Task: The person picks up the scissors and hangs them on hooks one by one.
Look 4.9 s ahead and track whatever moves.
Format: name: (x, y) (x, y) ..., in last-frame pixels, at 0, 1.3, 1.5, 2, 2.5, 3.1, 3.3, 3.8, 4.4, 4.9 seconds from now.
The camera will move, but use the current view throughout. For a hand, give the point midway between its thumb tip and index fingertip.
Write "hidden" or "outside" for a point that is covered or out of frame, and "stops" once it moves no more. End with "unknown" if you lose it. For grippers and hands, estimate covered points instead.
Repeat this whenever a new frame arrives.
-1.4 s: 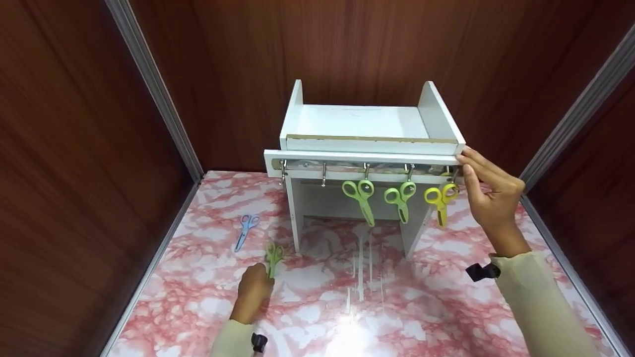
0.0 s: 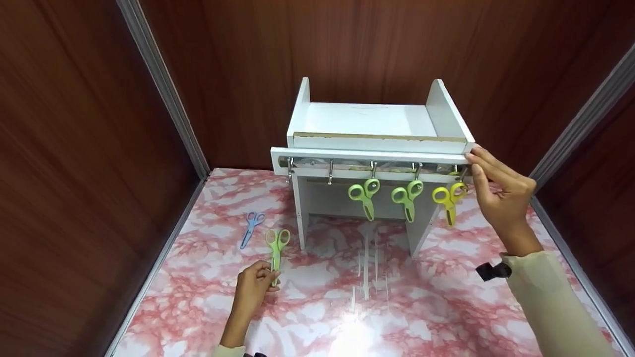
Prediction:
light green scissors: (277, 249) (285, 240) (287, 237) (294, 231) (299, 226) (303, 218) (305, 215) (309, 210) (311, 207) (314, 205)
left hand: (283, 269) (293, 259) (296, 256) (303, 251) (309, 246) (312, 239) (313, 237) (315, 232) (318, 228) (320, 226)

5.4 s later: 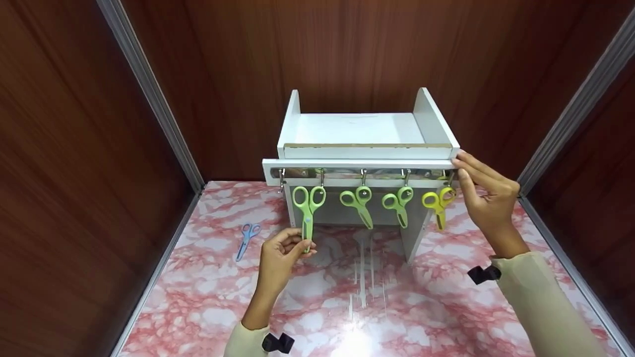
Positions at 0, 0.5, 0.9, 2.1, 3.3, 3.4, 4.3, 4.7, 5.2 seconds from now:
light green scissors: (309, 213) (310, 214) (311, 214) (316, 211) (320, 208) stops
left hand: (315, 234) (316, 234) (318, 233) (329, 235) (334, 237) (334, 238) (320, 248) (313, 249) (299, 251)

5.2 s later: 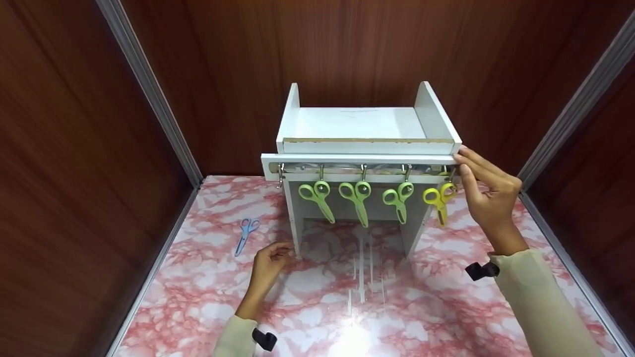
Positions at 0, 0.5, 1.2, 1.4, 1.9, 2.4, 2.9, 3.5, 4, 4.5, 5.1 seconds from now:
left hand: (298, 246) (278, 240) (258, 228) (254, 228) (248, 233) (246, 237) (247, 242) stops

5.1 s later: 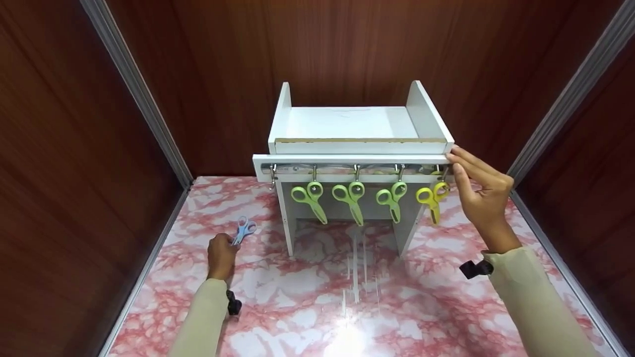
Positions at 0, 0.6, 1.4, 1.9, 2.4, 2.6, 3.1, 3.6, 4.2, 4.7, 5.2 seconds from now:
light blue scissors: (242, 232) (242, 233) (239, 228) (238, 224) (238, 220) (238, 219) (238, 220) (238, 218) stops
left hand: (243, 241) (244, 243) (243, 237) (241, 236) (243, 232) (243, 232) (243, 234) (243, 231) (244, 229) stops

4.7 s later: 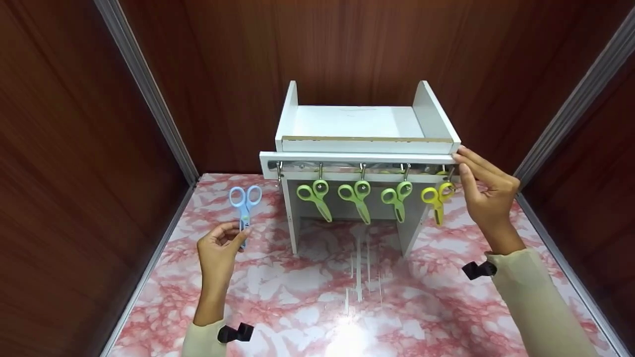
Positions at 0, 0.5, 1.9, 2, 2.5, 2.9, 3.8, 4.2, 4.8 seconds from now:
light blue scissors: (245, 211) (247, 211) (263, 209) (263, 208) (267, 207) (270, 206) (275, 202) stops
left hand: (252, 223) (254, 224) (271, 222) (271, 221) (275, 220) (277, 217) (288, 224) (292, 224) (294, 224)

